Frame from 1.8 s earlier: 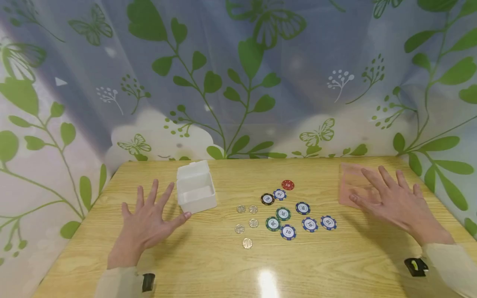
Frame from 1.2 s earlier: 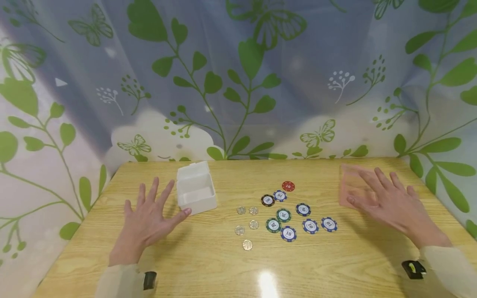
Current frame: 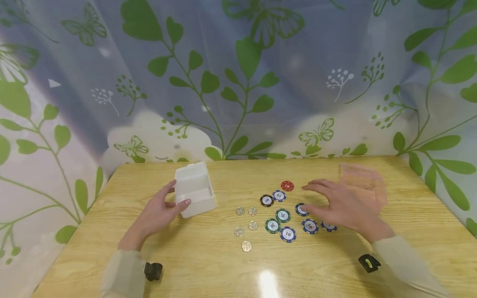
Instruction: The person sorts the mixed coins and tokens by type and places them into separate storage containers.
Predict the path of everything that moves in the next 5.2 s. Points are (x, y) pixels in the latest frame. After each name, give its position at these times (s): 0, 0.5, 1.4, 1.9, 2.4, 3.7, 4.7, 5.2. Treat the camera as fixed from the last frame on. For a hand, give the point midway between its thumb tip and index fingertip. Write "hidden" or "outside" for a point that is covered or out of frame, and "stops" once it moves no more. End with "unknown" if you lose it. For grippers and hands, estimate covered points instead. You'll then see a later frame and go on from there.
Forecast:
silver coin: (253, 211) (253, 211) (253, 211) (253, 211) (253, 210) (249, 203) (234, 195) (224, 187)
right hand: (299, 194) (276, 202) (250, 204) (247, 204) (249, 209) (248, 202) (235, 192) (224, 185)

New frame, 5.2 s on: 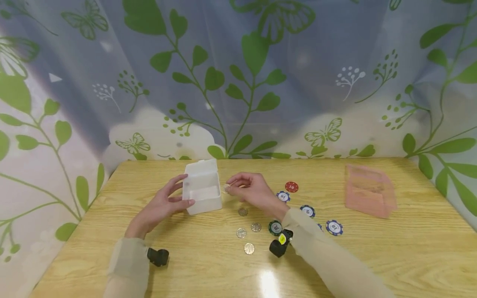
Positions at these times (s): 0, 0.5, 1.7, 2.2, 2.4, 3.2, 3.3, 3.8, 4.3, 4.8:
silver coin: (227, 188) (214, 186) hidden hidden hidden hidden hidden hidden hidden hidden
right hand: (227, 185) (218, 181) (221, 181) (226, 187) (230, 189) (248, 203) (249, 206) (251, 217) (251, 221) (254, 225)

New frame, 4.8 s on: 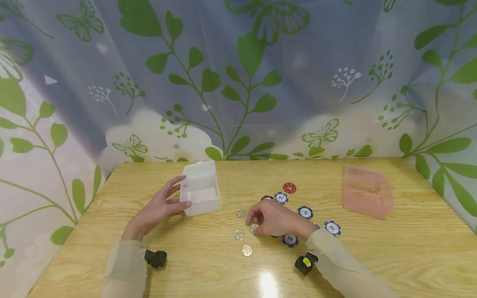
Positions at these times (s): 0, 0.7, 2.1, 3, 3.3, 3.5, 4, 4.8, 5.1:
silver coin: (254, 228) (253, 226) (237, 199) (217, 189) (212, 188) (210, 189) (209, 190) hidden hidden
right hand: (252, 227) (253, 223) (236, 196) (219, 187) (215, 187) (213, 187) (212, 187) (220, 184) (225, 186)

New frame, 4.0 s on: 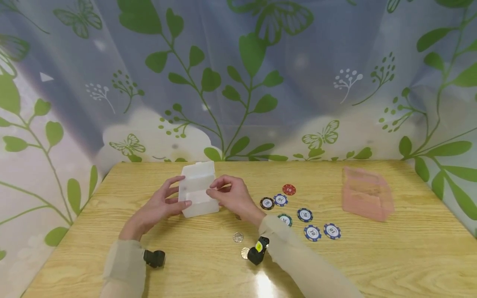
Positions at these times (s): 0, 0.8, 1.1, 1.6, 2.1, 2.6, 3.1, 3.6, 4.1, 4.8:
right hand: (211, 188) (219, 185) (224, 187) (233, 193) (234, 204) (236, 208) (236, 211) (237, 213) (237, 213) (241, 212)

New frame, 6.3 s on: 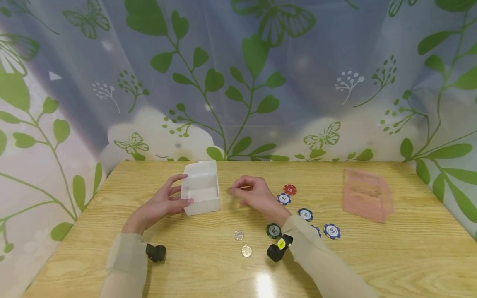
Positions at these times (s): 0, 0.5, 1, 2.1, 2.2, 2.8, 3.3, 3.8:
silver coin: (229, 190) (223, 188) (215, 185) (200, 198) (200, 198) (200, 198) hidden hidden
right hand: (231, 189) (225, 186) (218, 183) (213, 182) (214, 182) (217, 180) (221, 181) (230, 186)

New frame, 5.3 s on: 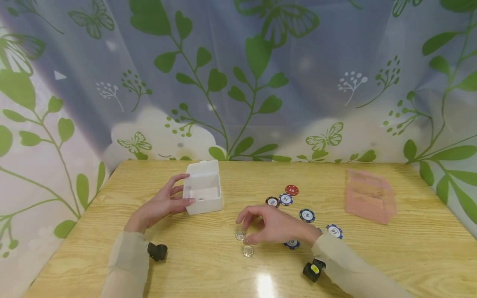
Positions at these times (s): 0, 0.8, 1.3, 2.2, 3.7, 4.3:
silver coin: (248, 251) (248, 251) (248, 250) (248, 246) (249, 209) (243, 198)
right hand: (241, 228) (244, 243) (246, 245) (248, 245) (248, 206) (243, 195)

